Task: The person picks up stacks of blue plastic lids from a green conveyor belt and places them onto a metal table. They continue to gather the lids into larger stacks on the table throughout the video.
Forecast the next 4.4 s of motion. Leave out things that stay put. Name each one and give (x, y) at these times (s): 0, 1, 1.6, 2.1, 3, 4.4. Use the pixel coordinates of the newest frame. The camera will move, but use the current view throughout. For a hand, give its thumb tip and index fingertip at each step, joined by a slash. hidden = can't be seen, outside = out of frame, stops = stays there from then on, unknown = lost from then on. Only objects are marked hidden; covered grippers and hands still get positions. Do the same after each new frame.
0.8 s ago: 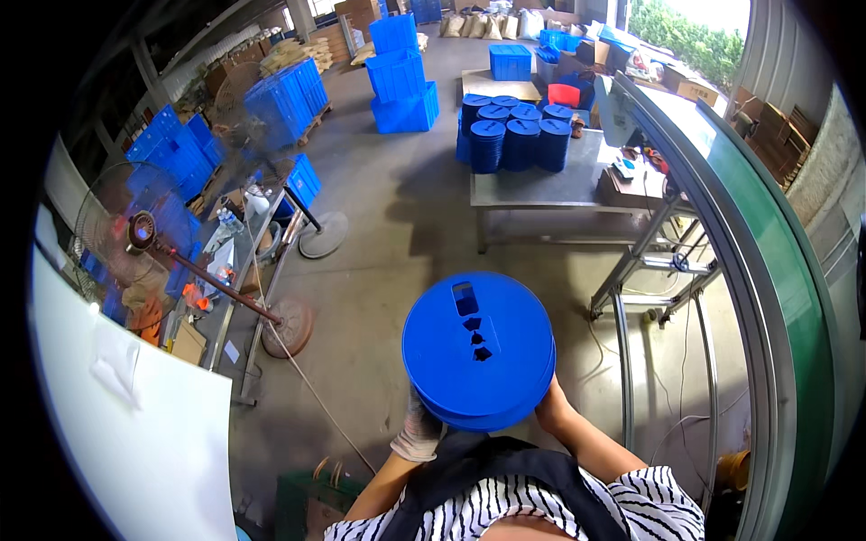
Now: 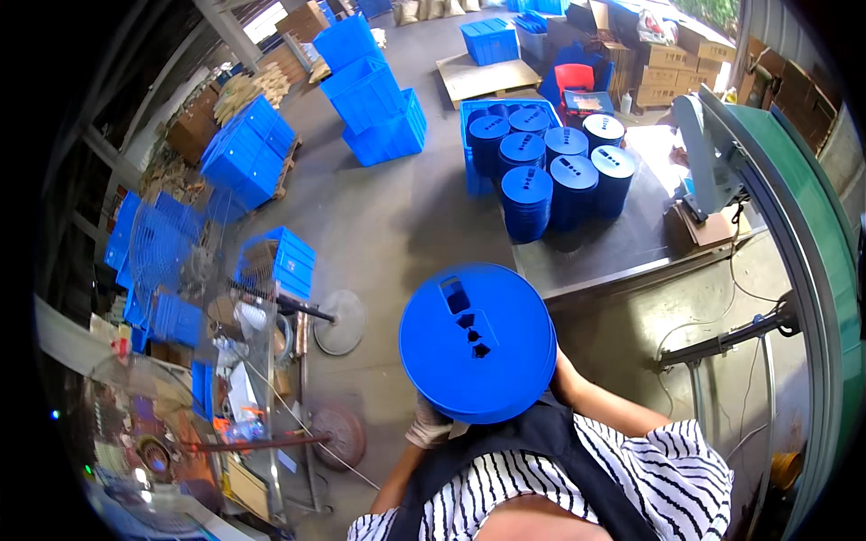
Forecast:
stack of blue plastic lids: (478, 342) (477, 124) (551, 67) (568, 107) (570, 115) (570, 115)
left hand: (425, 377)/(446, 366) (438, 130)/(450, 130) (513, 59)/(530, 66) (549, 94)/(557, 103) (538, 113)/(544, 121) (496, 240)/(509, 244)
right hand: (550, 334)/(527, 324) (512, 119)/(507, 129) (570, 78)/(572, 87) (585, 113)/(580, 112) (589, 137)/(582, 141) (411, 55)/(414, 37)

